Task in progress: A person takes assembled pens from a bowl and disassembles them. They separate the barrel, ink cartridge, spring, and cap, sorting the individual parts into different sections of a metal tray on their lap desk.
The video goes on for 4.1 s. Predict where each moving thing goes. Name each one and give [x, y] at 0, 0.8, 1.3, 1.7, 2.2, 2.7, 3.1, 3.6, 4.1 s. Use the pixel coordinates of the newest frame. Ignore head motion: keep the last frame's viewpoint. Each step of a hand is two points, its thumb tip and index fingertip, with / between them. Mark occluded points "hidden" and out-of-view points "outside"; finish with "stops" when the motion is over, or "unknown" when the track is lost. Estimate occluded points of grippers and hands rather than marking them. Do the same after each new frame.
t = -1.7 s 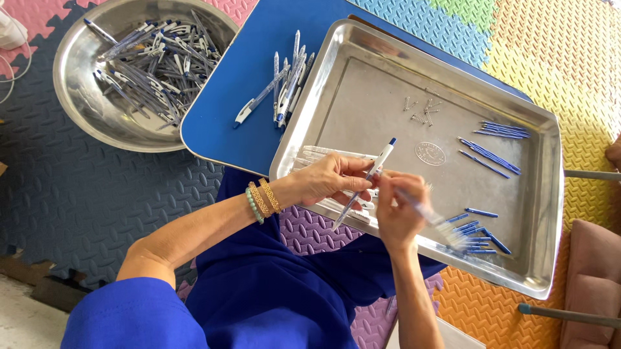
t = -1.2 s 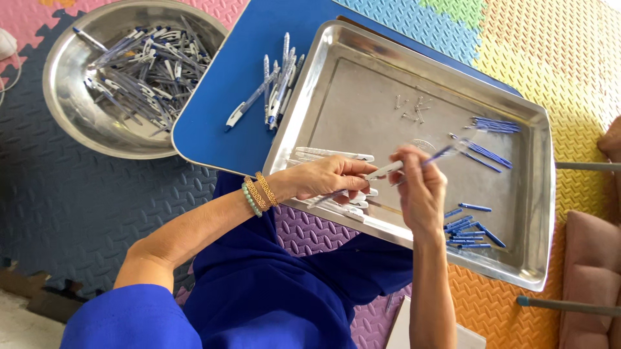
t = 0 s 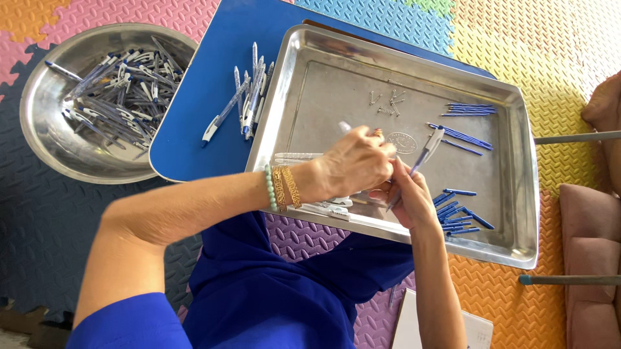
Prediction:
blue and white pen: [419, 163] [463, 154] [451, 143] [439, 141] [412, 171] [444, 186] [406, 203] [390, 193] [388, 193]
clear pen with white clip: [357, 139] [357, 114] [313, 156] stops
clear pen with white clip: [225, 112] [225, 112] [225, 112] [225, 112] [214, 107] [201, 146] [278, 176] [312, 189] [312, 189]
blue ink cartridge: hidden [427, 156] [460, 140] hidden hidden hidden hidden hidden hidden
blue pen plunger cap: hidden hidden hidden hidden hidden hidden [302, 132] [336, 146] [339, 147]
left hand: [377, 162]/[382, 170] [356, 115]/[360, 117] [321, 176]/[328, 156] [325, 172]/[335, 163] [221, 105]/[237, 105] [198, 145]/[202, 140] [284, 177]/[298, 164] [320, 190]/[337, 173] [322, 189]/[336, 173]
right hand: [396, 161]/[379, 160] [452, 158]/[454, 166] [456, 154]/[457, 154] [435, 151]/[442, 153] [405, 171]/[401, 161] [418, 170]/[399, 178] [358, 185]/[357, 188] [336, 178]/[345, 179] [337, 176]/[345, 179]

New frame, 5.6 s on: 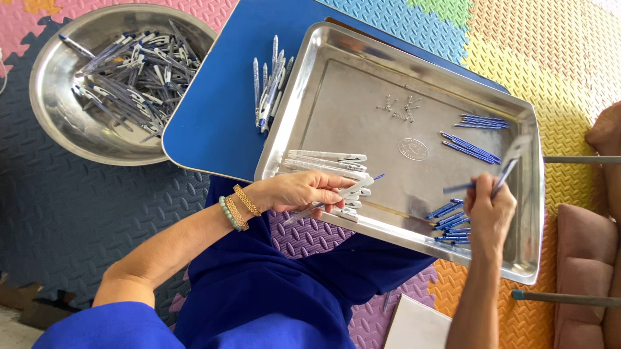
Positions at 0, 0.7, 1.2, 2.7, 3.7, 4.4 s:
blue and white pen: [506, 169] [442, 140] [508, 131] [471, 173] [398, 152] [460, 188]
clear pen with white clip: [330, 199] [359, 175] [380, 103] [328, 153] stops
clear pen with white clip: hidden hidden hidden hidden [259, 92] [218, 119]
blue ink cartridge: [376, 178] [408, 164] [444, 143] [467, 169] stops
left hand: [340, 203]/[359, 185] [366, 179]/[383, 168] [389, 119]/[391, 120] [270, 90]/[275, 80] [248, 101]/[254, 96] [216, 125]/[215, 121]
right hand: [480, 176]/[471, 188] [418, 156]/[407, 159] [488, 137]/[478, 143] [450, 176]/[442, 171] [384, 164]/[381, 157] [451, 181]/[424, 181]

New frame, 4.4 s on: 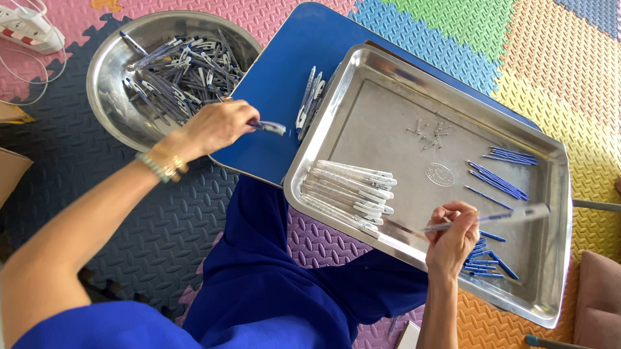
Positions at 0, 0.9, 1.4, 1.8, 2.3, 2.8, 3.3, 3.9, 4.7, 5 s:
blue and white pen: [485, 218] [435, 218] [435, 216] [401, 224] [468, 185] [519, 169] [543, 205] [506, 160] [531, 147] [561, 180]
clear pen with white clip: [254, 124] [355, 198] [357, 199] [357, 203] [369, 213] [369, 228] [377, 218] [380, 181] [430, 147] [426, 153]
blue ink cartridge: hidden hidden hidden hidden hidden [425, 204] [437, 195] [451, 179] [462, 160] [489, 184]
blue pen plunger cap: hidden [386, 165] [388, 164] [386, 165] [411, 184] [458, 195] [492, 223] stops
left hand: [251, 130]/[251, 125] [364, 212]/[374, 184] [366, 210]/[374, 185] [369, 208]/[373, 191] [381, 219]/[398, 193] [380, 235]/[404, 203] [388, 224]/[410, 200] [388, 195]/[411, 175] [429, 160]/[429, 151] [427, 158]/[423, 157]
right hand: [476, 210]/[448, 208] [380, 195]/[389, 196] [380, 193]/[389, 195] [371, 194]/[375, 200] [422, 182]/[412, 172] [491, 182]/[475, 188] [530, 210]/[524, 218] [477, 172]/[479, 173] [497, 158]/[502, 159] [523, 182]/[529, 184]

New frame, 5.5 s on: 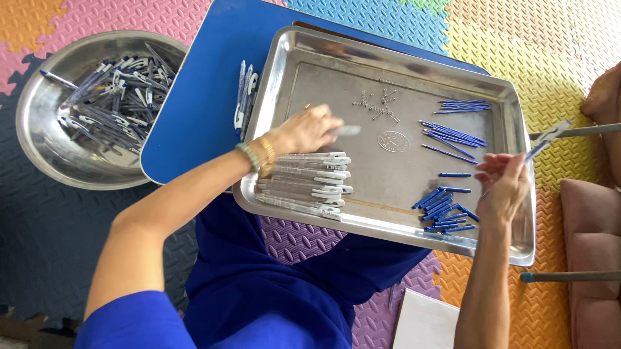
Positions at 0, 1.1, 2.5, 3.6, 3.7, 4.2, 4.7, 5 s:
blue and white pen: [541, 143] [390, 148] [400, 188] [362, 210] [407, 192] [460, 145] [469, 186] [434, 174]
clear pen with white clip: [325, 134] [306, 143] stops
clear pen with white clip: hidden [243, 106] [314, 182] [320, 186] [321, 187] [339, 193] [340, 187] [376, 150]
blue pen plunger cap: hidden hidden [346, 145] [351, 147] [359, 156] [398, 174] [434, 184] [455, 191]
left hand: [336, 141]/[347, 134] [232, 120]/[246, 109] [327, 185]/[337, 169] [336, 186]/[341, 168] [339, 190]/[346, 172] [355, 199]/[366, 180] [353, 194]/[367, 183] [394, 176]/[393, 182]
right hand: [522, 155]/[498, 156] [378, 165]/[367, 164] [353, 176]/[361, 171] [337, 185]/[335, 196] [389, 171]/[372, 175] [434, 155]/[406, 172] [452, 189]/[463, 183] [412, 172]/[393, 169]

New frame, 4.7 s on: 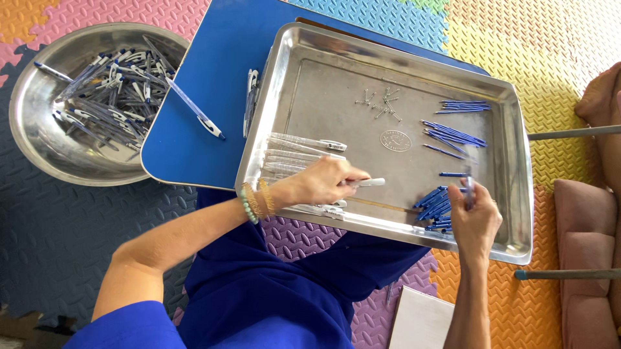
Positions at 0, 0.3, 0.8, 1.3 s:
blue and white pen: [469, 184] [435, 172] [495, 156] [494, 143]
clear pen with white clip: [342, 184] [379, 148] [362, 100] [368, 121]
blue pen plunger cap: [436, 183] [457, 189] hidden hidden
left hand: [355, 192]/[369, 181] [396, 174]/[395, 180] [369, 109]/[369, 114] [373, 126]/[378, 130]
right hand: [453, 188]/[463, 181] [413, 170]/[394, 167] [457, 159]/[450, 163] [466, 153]/[461, 158]

